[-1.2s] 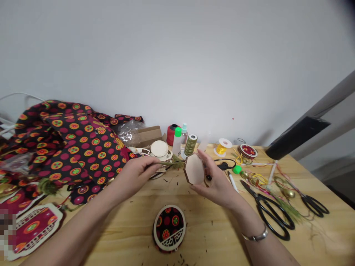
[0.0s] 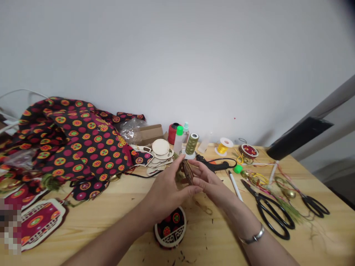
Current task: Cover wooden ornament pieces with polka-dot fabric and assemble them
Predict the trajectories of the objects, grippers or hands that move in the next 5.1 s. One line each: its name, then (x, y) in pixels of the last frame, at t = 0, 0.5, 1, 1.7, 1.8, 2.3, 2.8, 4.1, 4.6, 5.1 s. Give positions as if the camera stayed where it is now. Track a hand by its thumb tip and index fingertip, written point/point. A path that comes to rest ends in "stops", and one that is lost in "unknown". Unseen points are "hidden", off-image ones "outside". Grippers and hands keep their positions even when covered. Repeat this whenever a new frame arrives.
octagonal wooden lattice ornament: (187, 171) (186, 173) (189, 176) (189, 176) (189, 176) (189, 180) (189, 182) (191, 173) (193, 178) (193, 177)
left hand: (199, 185)/(186, 154) (190, 190)/(184, 158) (188, 193)/(190, 161) (192, 189)/(191, 162) (193, 189)/(192, 162) (193, 192)/(194, 164) (189, 196)/(195, 168) unknown
right hand: (194, 180)/(188, 161) (189, 188)/(186, 162) (193, 183)/(189, 158) (193, 188)/(188, 161) (192, 189)/(188, 160) (194, 187)/(188, 162) (194, 194)/(188, 166) (199, 164)/(193, 170) stops

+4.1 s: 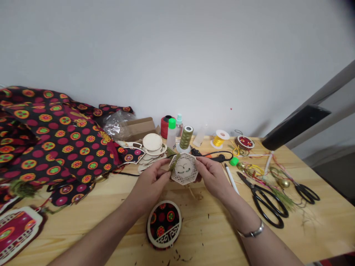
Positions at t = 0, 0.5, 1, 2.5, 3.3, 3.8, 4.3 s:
octagonal wooden lattice ornament: (185, 169) (187, 175) (188, 173) (179, 174) (179, 172) (179, 170) (149, 139)
right hand: (193, 160)/(187, 166) (194, 163)/(189, 170) (193, 161)/(187, 168) (189, 165)/(187, 161) (185, 185)/(185, 189) (187, 183)/(188, 186) (188, 171)/(188, 182)

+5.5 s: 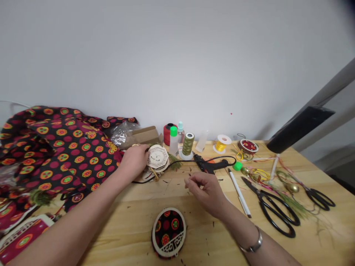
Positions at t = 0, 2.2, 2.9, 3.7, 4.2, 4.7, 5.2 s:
thin wooden ring: hidden (172, 176) (176, 192) (176, 189) (181, 183) (169, 169) (155, 157)
left hand: (148, 151)/(150, 149) (160, 161)/(163, 172) (165, 176)/(168, 183) (167, 178)/(165, 185) (169, 182)/(167, 190) (160, 175)/(158, 184) (152, 168)/(153, 165)

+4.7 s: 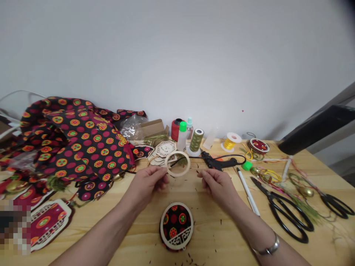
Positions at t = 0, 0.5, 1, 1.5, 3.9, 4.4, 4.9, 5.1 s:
thin wooden ring: (177, 164) (164, 151) stops
fabric-covered fan ornament with bell: (142, 151) (142, 151) (142, 151) (142, 151) hidden (88, 167) (99, 180) (98, 173)
fan-shaped wooden lattice frame: hidden hidden hidden hidden (142, 150) (142, 150) (146, 144) (147, 141)
left hand: (168, 169)/(167, 177) (161, 161)/(162, 159) (165, 163)/(152, 150) (169, 169)/(165, 180) unknown
right hand: (201, 172)/(199, 181) (195, 180)/(193, 189) (198, 179)/(201, 192) (214, 162)/(220, 182) (194, 178)/(199, 193) (150, 153)/(146, 143) (139, 154)/(140, 150) (138, 157)/(141, 153)

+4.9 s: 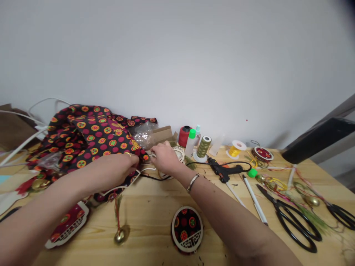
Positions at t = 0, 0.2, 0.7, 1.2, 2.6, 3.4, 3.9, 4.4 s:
fabric-covered fan ornament with bell: (118, 181) (117, 174) (121, 165) (149, 122) (159, 147) stops
fan-shaped wooden lattice frame: (159, 149) (161, 146) (166, 139) (205, 159) (184, 175) (182, 178) (182, 184) (178, 185)
fan-shaped wooden outline frame: hidden hidden (170, 150) (204, 176) (207, 179) (214, 164) (189, 179) (190, 181)
solid fan-shaped wooden plates: hidden hidden (173, 142) (212, 165) (203, 175) (208, 172) stops
left hand: (137, 168)/(132, 171) (133, 158)/(130, 162) (135, 150)/(131, 155) (151, 117)/(148, 113) (175, 166)/(176, 167) (174, 170)/(176, 170) (177, 169)/(186, 168) (175, 168)/(188, 169)
right hand: (151, 158)/(152, 154) (151, 160)/(152, 157) (176, 140)/(176, 141) (213, 162)/(213, 167) (209, 166)/(206, 169) (220, 169)/(215, 160) (200, 196)/(188, 187) (200, 198)/(190, 190)

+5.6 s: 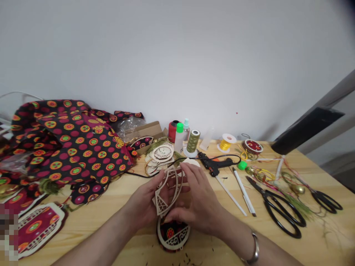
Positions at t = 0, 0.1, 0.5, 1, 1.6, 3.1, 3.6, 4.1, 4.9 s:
thin wooden ring: (163, 154) (163, 154) (163, 154) (163, 154) (163, 154) (163, 154) (163, 154) (163, 154) (175, 157)
fan-shaped wooden lattice frame: (168, 191) (167, 192) (167, 192) (170, 191) (169, 192) (172, 206) (169, 199) (137, 161) (165, 211)
fan-shaped wooden outline frame: (173, 191) (171, 194) (167, 198) (170, 193) (170, 194) (173, 207) (170, 200) (137, 162) (165, 213)
left hand: (167, 171)/(182, 170) (165, 170)/(182, 169) (166, 170)/(181, 171) (166, 171)/(184, 169) (165, 169)/(182, 170) (181, 203)/(190, 204) (172, 178)/(187, 194) (121, 148)/(148, 147) (167, 193)/(192, 210)
right hand: (166, 220)/(180, 165) (166, 219)/(178, 167) (168, 218)/(173, 170) (164, 225)/(177, 167) (167, 221)/(175, 168) (183, 185)/(184, 191) (184, 178)/(181, 175) (189, 156)/(186, 154) (182, 150)/(181, 157)

